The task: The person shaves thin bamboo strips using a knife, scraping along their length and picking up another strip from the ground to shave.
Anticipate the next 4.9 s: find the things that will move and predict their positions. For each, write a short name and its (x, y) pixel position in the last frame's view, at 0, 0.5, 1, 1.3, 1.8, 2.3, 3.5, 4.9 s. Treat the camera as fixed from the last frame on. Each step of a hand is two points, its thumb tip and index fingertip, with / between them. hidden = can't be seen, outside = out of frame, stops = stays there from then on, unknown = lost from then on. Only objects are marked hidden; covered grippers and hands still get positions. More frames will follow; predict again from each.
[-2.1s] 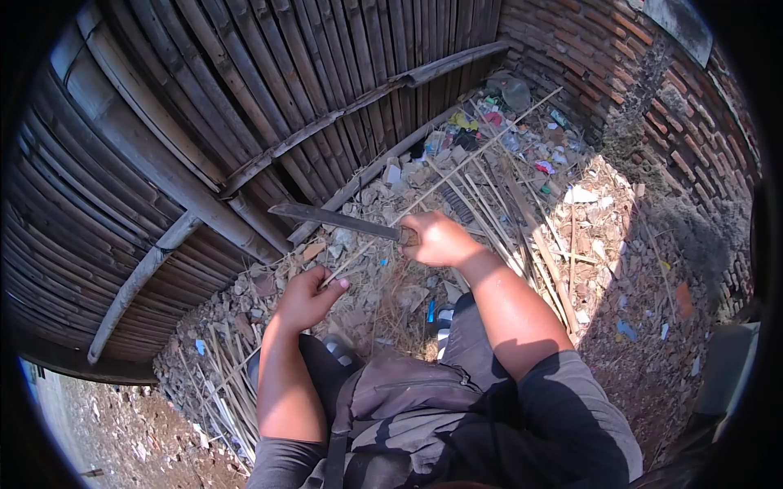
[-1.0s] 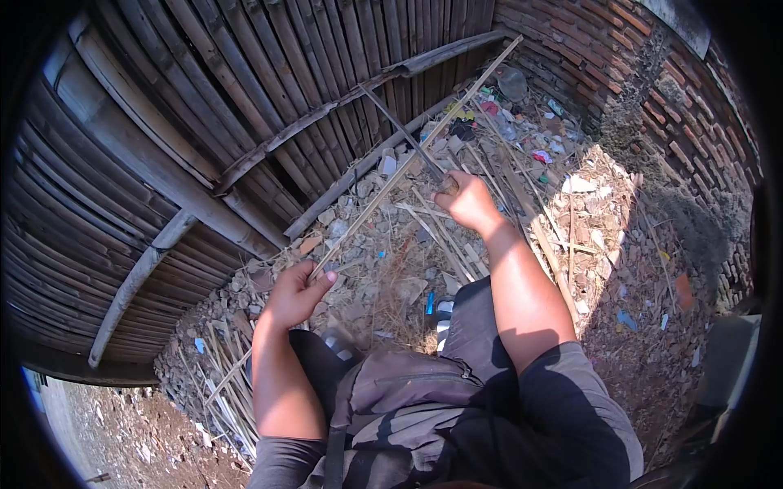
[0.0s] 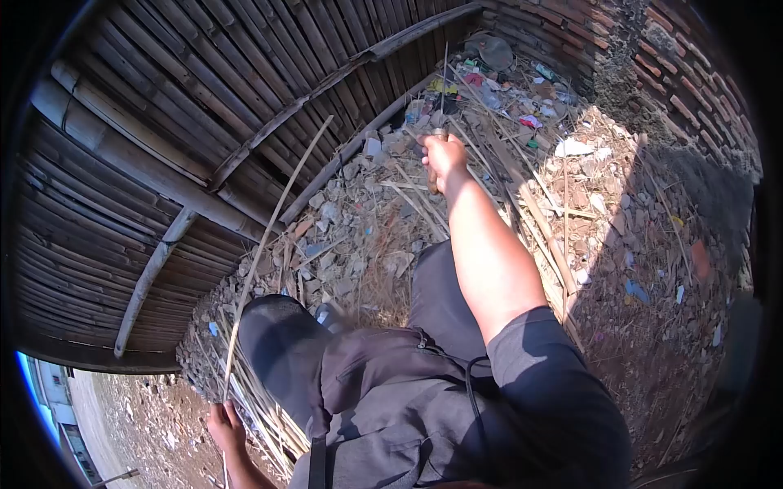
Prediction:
long knife with wooden handle: (442, 108) (449, 115) (453, 89) (510, 190) (523, 241) (523, 238) (548, 255) (583, 245)
thin bamboo strip: hidden hidden hidden hidden hidden hidden (531, 223) (526, 186)
left hand: (226, 401)/(228, 414) (271, 461)/(277, 471) (285, 412)/(291, 421) (293, 389)/(300, 398) (299, 381)/(305, 390) (298, 385)/(304, 392) (296, 400)/(301, 403) (227, 356)/(230, 355)
right hand: (418, 137)/(427, 141) (425, 140)/(433, 142) (431, 135)/(442, 133) (519, 238)/(524, 232) (533, 287)/(538, 278) (533, 288)/(538, 277) (560, 315)/(567, 309) (612, 300)/(614, 282)

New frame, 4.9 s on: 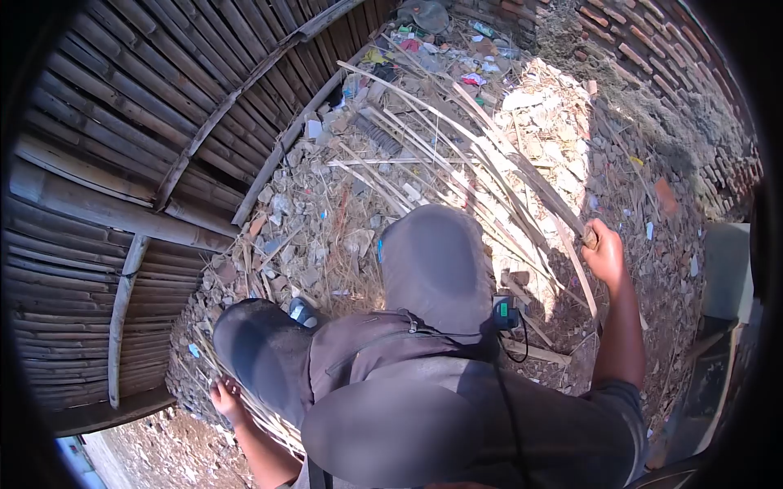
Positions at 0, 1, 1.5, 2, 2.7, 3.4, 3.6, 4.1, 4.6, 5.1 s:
long knife with wooden handle: (548, 196) (530, 167) (599, 117) (528, 89) (265, 166) (249, 197) (254, 183) (305, 88) (306, 91) (260, 151)
thin bamboo strip: (480, 144) (373, 186) (307, 212) (240, 192) (229, 200) (248, 174) (256, 182) (256, 179) (261, 189) (266, 180)
thin bamboo strip: (542, 199) (380, 185) (357, 201) (357, 201) hidden hidden hidden hidden hidden hidden
left hand: (214, 378)/(216, 375) (307, 186)/(296, 177) (253, 225)/(237, 236) (209, 227)/(206, 241) (217, 237)/(219, 250) (228, 226)/(228, 242) (237, 233)/(236, 249) (237, 235)/(234, 252) (233, 237)/(231, 255) (251, 243)/(239, 251)
right hand: (586, 246)/(586, 229) (573, 224)/(573, 207) (601, 162)/(607, 152) (566, 154)/(575, 138) (323, 200)/(331, 173) (302, 198)/(300, 178) (308, 196)/(310, 180) (324, 140)/(334, 127) (329, 143)/(340, 126) (310, 180)/(311, 154)

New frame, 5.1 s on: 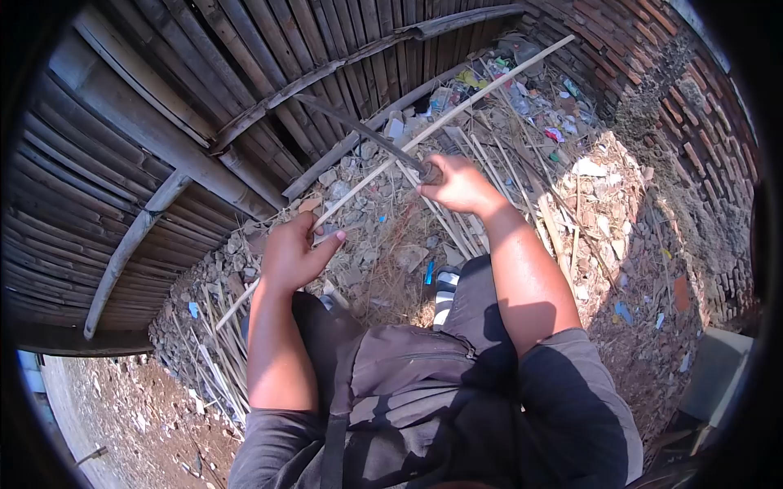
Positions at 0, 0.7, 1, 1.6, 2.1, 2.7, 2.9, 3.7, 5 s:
long knife with wooden handle: (373, 137) (418, 110) (351, 166) (356, 166) (344, 197) (507, 109) (504, 104) (488, 104) (349, 175)
thin bamboo strip: (377, 172) (367, 179) (373, 180) (375, 186) (378, 177) (373, 190) (374, 192) (384, 179) (357, 180)
left hand: (339, 235)/(315, 237) (351, 239)/(326, 243) (349, 236)/(324, 239) (344, 236)/(318, 240) (345, 228)/(318, 237) (324, 235)/(297, 244) (321, 240)/(296, 249) (332, 231)/(310, 220) (332, 212)/(315, 223)
right hand: (421, 189)/(425, 162) (435, 175)/(442, 151) (413, 204)/(411, 178) (413, 206)/(414, 183) (418, 213)/(406, 191) (477, 132)/(479, 134) (472, 131)/(478, 130) (455, 139)/(452, 131) (412, 206)/(411, 183)

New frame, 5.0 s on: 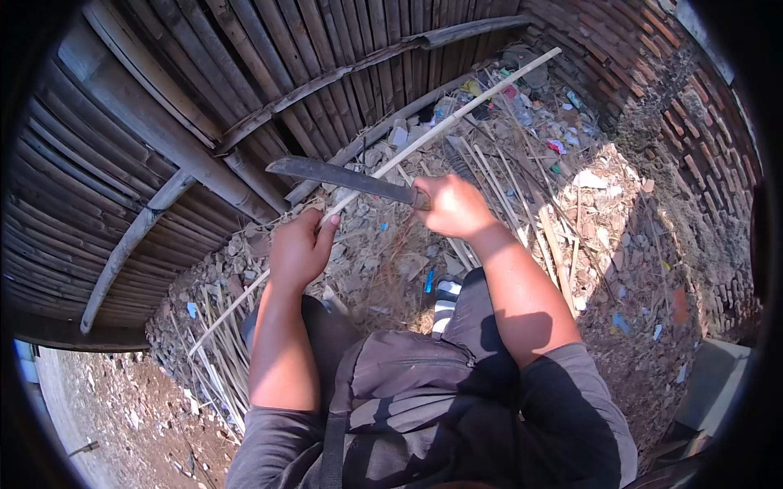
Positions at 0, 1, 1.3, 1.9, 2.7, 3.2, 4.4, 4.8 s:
long knife with wooden handle: (355, 182) (443, 109) (349, 197) (383, 147) (358, 180) (432, 121) (424, 126) (427, 125)
thin bamboo strip: (362, 187) (353, 186) (360, 186) (356, 195) (354, 204) (346, 195) (344, 202) (346, 204)
left hand: (337, 218)/(320, 228) (320, 221)/(303, 234) (330, 222)/(314, 234) (333, 221)/(313, 235) (334, 226)/(316, 241) (320, 224)/(300, 238) (325, 229)/(304, 240) (331, 233)/(306, 242)
right hand: (416, 215)/(415, 192) (452, 172)/(463, 155) (419, 217)/(415, 193) (425, 199)/(430, 175) (414, 212)/(414, 189) (447, 181)/(456, 164) stops

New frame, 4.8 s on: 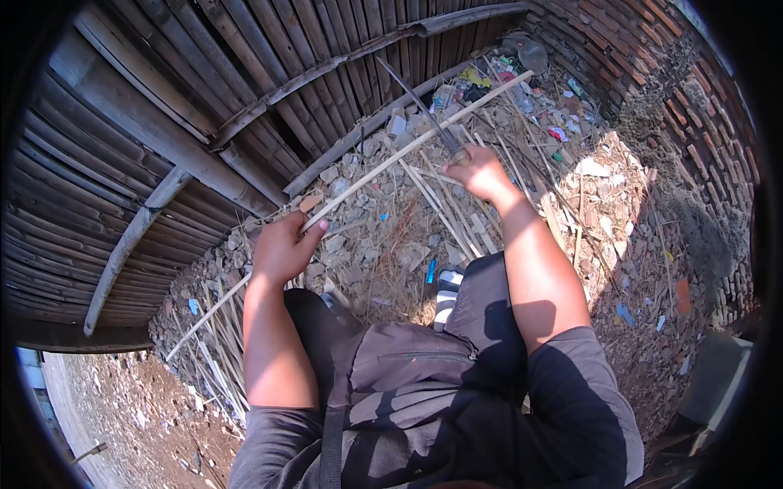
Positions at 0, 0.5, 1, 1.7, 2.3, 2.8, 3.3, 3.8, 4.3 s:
long knife with wooden handle: (425, 112) (418, 117) (403, 130) (406, 131) (390, 136) (376, 145) (378, 140) (364, 156) (364, 159)
right hand: (443, 171)/(455, 155) (439, 174)/(452, 152) (433, 183)/(444, 160) (433, 183)/(443, 161) (426, 184)/(438, 157) (422, 185)/(428, 160) (422, 184)/(429, 162) (414, 193)/(420, 169) (415, 198)/(419, 175)

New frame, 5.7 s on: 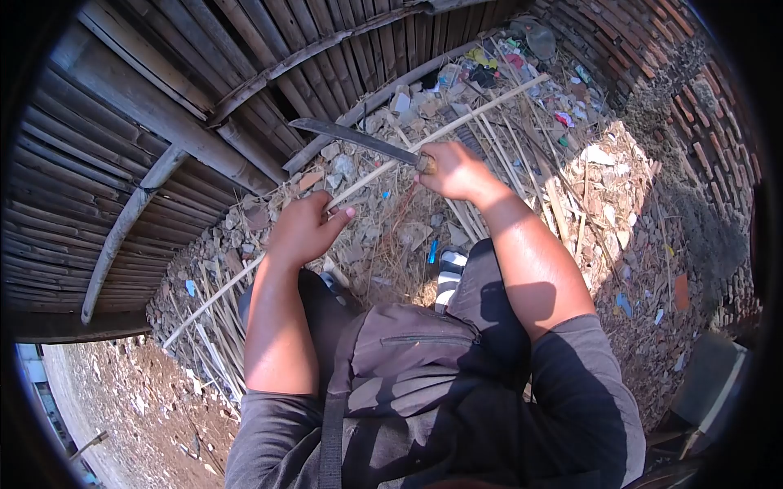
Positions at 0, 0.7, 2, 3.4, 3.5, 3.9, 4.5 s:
long knife with wooden handle: (367, 142) (361, 153) (411, 90) (405, 100) (371, 135) (408, 97) (377, 129)
thin bamboo strip: (350, 191) (350, 194) (342, 172) (354, 167) (353, 170) (349, 166) (351, 172)
left hand: (353, 213)/(326, 213) (356, 212)/(329, 215) (335, 201)/(309, 209) (343, 204)/(321, 204) (345, 204)/(322, 206) stops
right hand: (419, 178)/(421, 151) (417, 185)/(416, 161) (440, 149)/(447, 129) (436, 161)/(446, 138) (424, 182)/(426, 156) (438, 156)/(446, 137) (425, 176)/(428, 151)

